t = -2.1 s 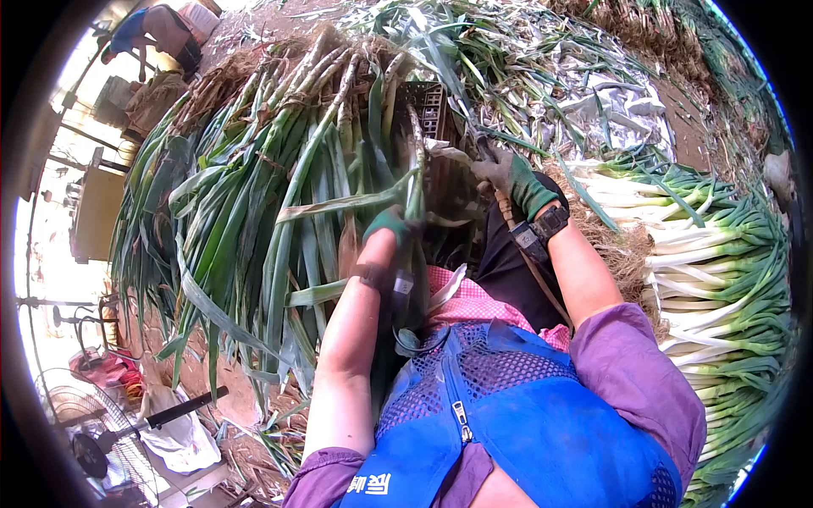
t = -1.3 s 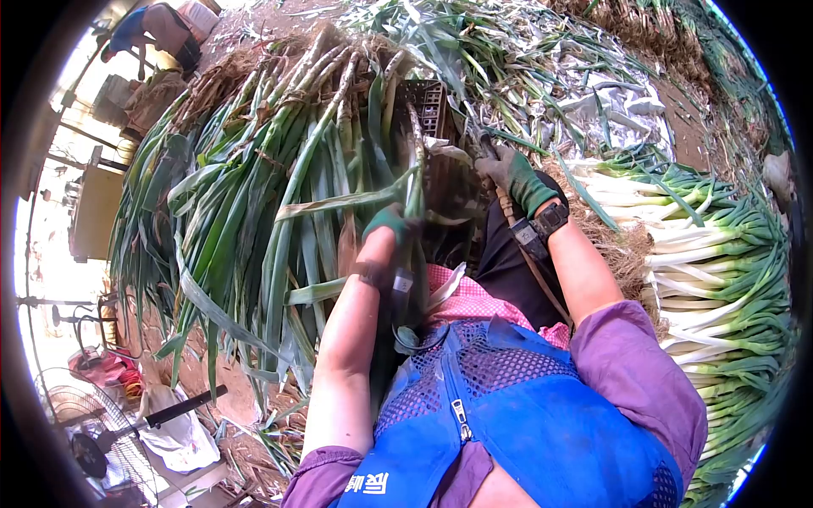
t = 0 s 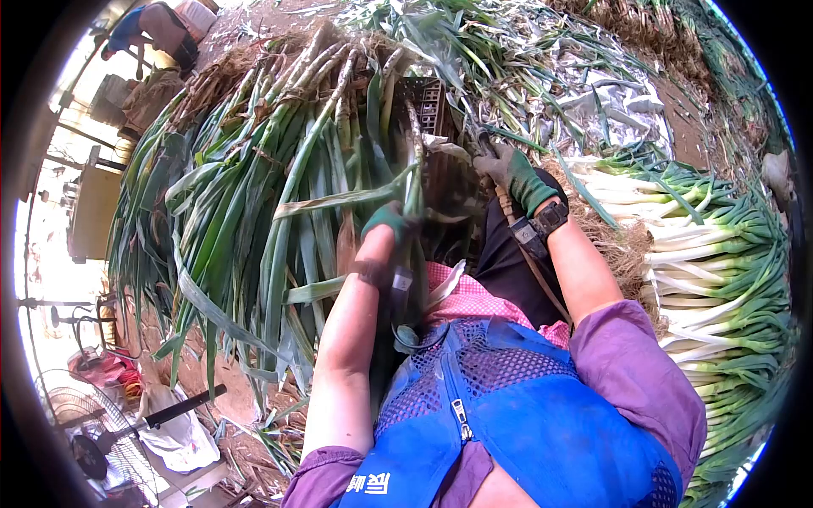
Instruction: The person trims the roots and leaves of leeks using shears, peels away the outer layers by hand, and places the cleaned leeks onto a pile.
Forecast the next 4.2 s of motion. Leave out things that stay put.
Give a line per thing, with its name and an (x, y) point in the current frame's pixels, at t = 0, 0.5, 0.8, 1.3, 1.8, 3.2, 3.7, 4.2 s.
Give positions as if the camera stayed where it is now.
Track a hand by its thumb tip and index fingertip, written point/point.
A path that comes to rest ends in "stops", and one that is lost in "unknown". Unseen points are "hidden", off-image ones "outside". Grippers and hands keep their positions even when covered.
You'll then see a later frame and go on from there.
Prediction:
air nozzle gun with hose: (485, 145) (479, 141) (455, 213) (457, 240) (455, 227) (429, 163) (437, 156) (461, 141)
slender leek: (412, 213) (412, 214) (412, 209) (410, 215) (411, 219) (403, 230) (409, 242) (402, 235)
left hand: (421, 217)/(408, 216) (419, 219)/(409, 215) (419, 210)/(409, 198) (422, 212)/(414, 207) (422, 214)/(414, 214) (411, 223)/(417, 225) (415, 249)/(414, 236) (398, 242)/(385, 223)
right hand: (476, 160)/(482, 163) (471, 162)/(481, 161) (458, 246)/(463, 226) (465, 271)/(471, 256) (457, 251)/(468, 242) (429, 180)/(440, 183) (439, 176)/(450, 176) (454, 156)/(458, 162)

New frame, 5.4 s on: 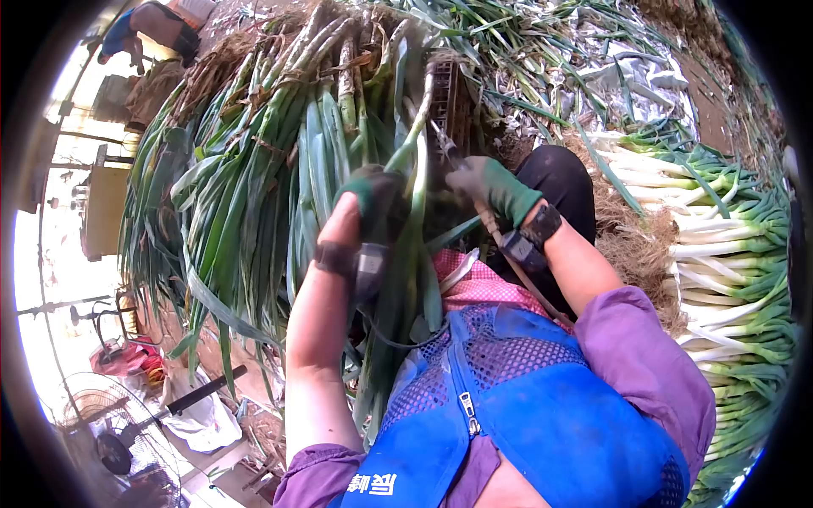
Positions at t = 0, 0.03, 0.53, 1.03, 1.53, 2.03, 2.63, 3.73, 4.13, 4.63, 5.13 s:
air nozzle gun with hose: (452, 155) (450, 157) (465, 215) (467, 207) (455, 139) (436, 137) (486, 102) (483, 108) stops
long leek: (381, 184) (384, 184) (402, 198) (415, 201) (412, 208) (400, 229) (398, 235) (401, 244) (401, 244) (401, 244) hidden
leek with a withered side leaf: hidden hidden hidden hidden hidden hidden hidden (309, 147) (306, 158) (362, 171) (415, 186)
left hand: (400, 190)/(399, 188) (400, 190)/(399, 190) (415, 190)/(413, 195) (434, 192)/(427, 185) (425, 193)/(427, 199) (408, 211)/(413, 220) (404, 230)/(402, 224) (341, 144)/(299, 123) (329, 157)/(298, 140) (372, 160)/(355, 151) (429, 186)/(421, 149)
right hand: (451, 183)/(460, 190) (450, 186)/(460, 193) (467, 241)/(475, 229) (471, 233)/(475, 217) (454, 160)/(464, 174) (432, 156)/(448, 164) (474, 118)/(480, 122) (474, 122)/(478, 129) (474, 123)/(479, 125) (472, 125)/(477, 124) (474, 128)/(481, 129)

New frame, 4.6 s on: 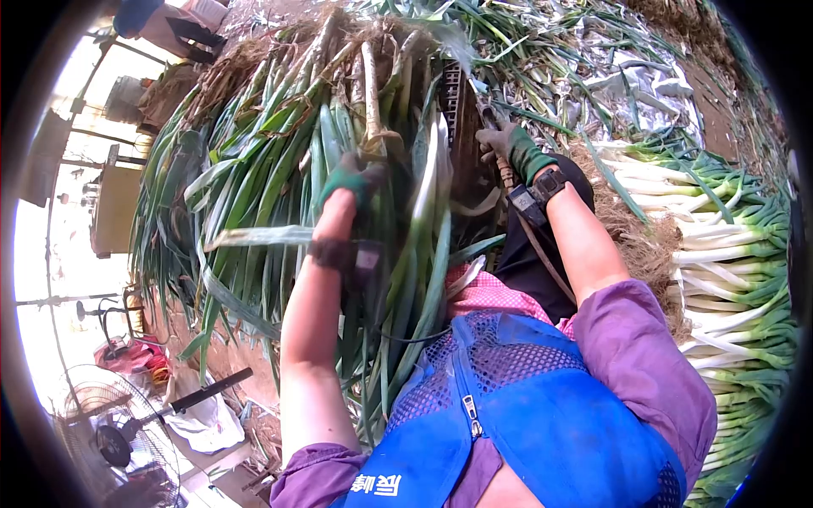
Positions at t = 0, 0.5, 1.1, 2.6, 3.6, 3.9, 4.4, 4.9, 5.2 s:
air nozzle gun with hose: (489, 119) (489, 123) (492, 118) (493, 119) (493, 121) (492, 122) (490, 130) (491, 219) (479, 221)
leek with a withered side leaf: (372, 178) (421, 192) (410, 191) (416, 199) (419, 200) (418, 199) (430, 188) (429, 196) (426, 195)
left hand: (382, 168)/(366, 158) (435, 192)/(428, 156) (419, 180)/(410, 159) (425, 188)/(424, 187) (427, 189)/(425, 188) (426, 188)/(425, 188) (437, 174)/(430, 174) (435, 186)/(425, 174) (433, 188)/(424, 177)
right hand: (478, 134)/(483, 133) (480, 138)/(488, 139) (481, 134)/(485, 139) (483, 134)/(488, 143) (480, 135)/(488, 137) (482, 136)/(491, 142) (477, 145)/(484, 152) (493, 256)/(500, 234) (482, 250)/(490, 232)

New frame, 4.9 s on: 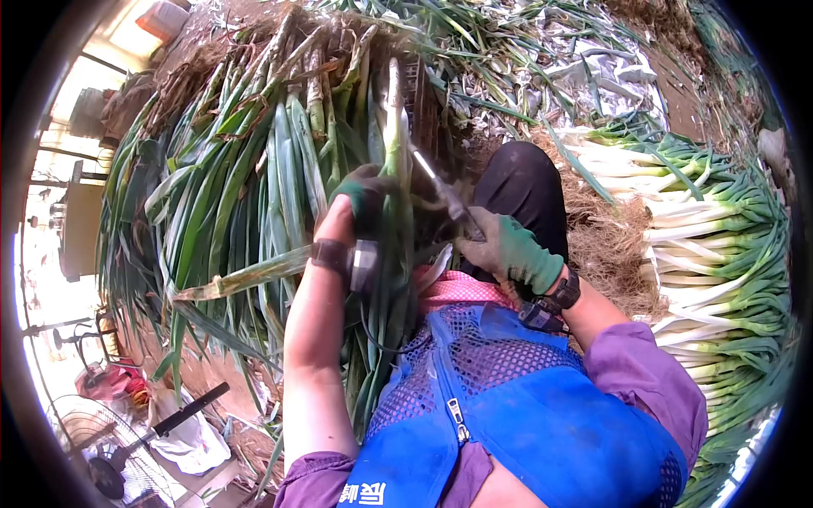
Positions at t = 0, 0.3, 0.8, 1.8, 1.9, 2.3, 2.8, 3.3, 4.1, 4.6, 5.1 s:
air nozzle gun with hose: (456, 208) (443, 212) (425, 171) (412, 140) (412, 133) (405, 132) (410, 130) (413, 152) (452, 141) (443, 147) (453, 128)
leek with a withered side leaf: (390, 190) (387, 190) (384, 195) (387, 214) (388, 213) (379, 229) stops
thick leek with bright green leaves: hidden hidden hidden hidden hidden hidden hidden hidden (234, 149) (266, 162) (274, 141)
left hand: (396, 179)/(385, 168) (394, 181)/(384, 172) (392, 191)/(379, 182) (380, 198)/(390, 213) (381, 195)/(394, 215) (369, 213)/(379, 237) (364, 208)/(390, 222) (358, 217)/(379, 227) (247, 162)/(230, 144) (288, 165)/(257, 137) (289, 124)/(294, 131)
right hand: (461, 246)/(466, 224) (449, 241)/(455, 222) (427, 195)/(441, 185) (412, 159)/(425, 157) (412, 151)/(425, 157) (407, 150)/(416, 147) (408, 148)/(419, 153) (414, 174)/(424, 179) (445, 162)/(450, 167) (436, 168)/(442, 170) (440, 148)/(445, 157)

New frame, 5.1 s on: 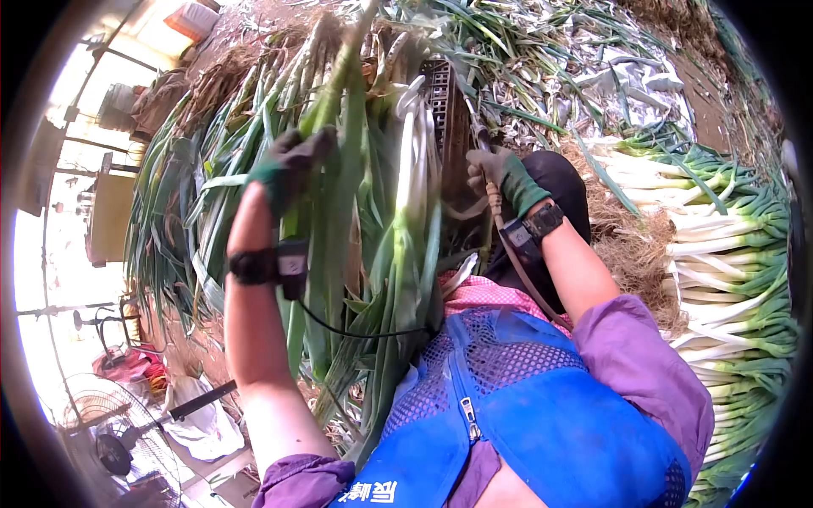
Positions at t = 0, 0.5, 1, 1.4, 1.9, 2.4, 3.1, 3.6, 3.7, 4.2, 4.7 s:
air nozzle gun with hose: (481, 137) (474, 146) (451, 200) (438, 195) (437, 180) (446, 151) (438, 142) (433, 166) (437, 167) (463, 165) (458, 162)
thick leek with bright green leaves: (309, 146) (363, 172) (379, 176) (380, 176) (386, 185) (395, 202) (395, 213) stops
thick leek with dark leaves: hidden hidden hidden hidden hidden hidden hidden hidden hidden (257, 152) (243, 180)
left hand: (323, 130)/(327, 136) (368, 167)/(350, 157) (386, 182)/(374, 166) (380, 179)/(378, 172) (400, 186)/(381, 179) (403, 202)/(386, 195) (402, 221)/(381, 216) (331, 148)/(309, 131) (333, 145)/(302, 129) (289, 150)/(265, 152) (254, 180)/(234, 175)
right hand: (469, 157)/(474, 166) (463, 167)/(469, 170) (450, 223)/(459, 221) (436, 216)/(448, 211) (432, 201)/(443, 200) (443, 170)/(450, 176) (434, 159)/(447, 161) (434, 190)/(449, 191) (439, 195)/(454, 188) (464, 193)/(469, 190) (456, 186)/(466, 185)

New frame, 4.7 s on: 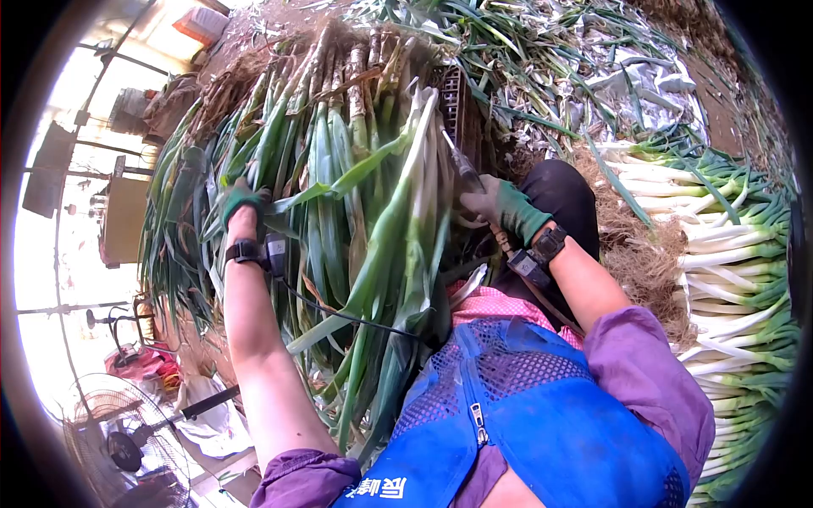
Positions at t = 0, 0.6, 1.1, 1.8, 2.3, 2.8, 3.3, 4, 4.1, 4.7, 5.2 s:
air nozzle gun with hose: (467, 173) (467, 173) (469, 168) (470, 193) (449, 222) (438, 183) (425, 141) (482, 133) hidden hidden hidden
thick leek with bright green leaves: (385, 236) (385, 236) (385, 236) (385, 236) (385, 236) (385, 236) (385, 236) (385, 236) (385, 236) (370, 254) (258, 327)
thick leek with dark leaves: (254, 190) (287, 191) (309, 179) (355, 180) (379, 180) (373, 181) (368, 196) (290, 205) (297, 208) (271, 196) (317, 219)
left hand: (265, 191)/(246, 186) (312, 175)/(295, 171) (324, 179)/(307, 158) (362, 179)/(360, 174) (382, 172)/(375, 173) (381, 175)/(371, 176) (376, 191)/(371, 197) (286, 195)/(293, 191) (299, 198)/(296, 197) (281, 179)/(281, 174) (345, 214)/(345, 202)
right hand: (466, 198)/(476, 195) (464, 200)/(474, 197) (463, 199)/(471, 199) (467, 218)/(475, 217) (447, 247)/(457, 233) (430, 207)/(445, 205) (420, 166)/(434, 173) (473, 148)/(496, 135) (468, 152)/(489, 128) (398, 156)/(404, 162) (355, 176)/(358, 166)

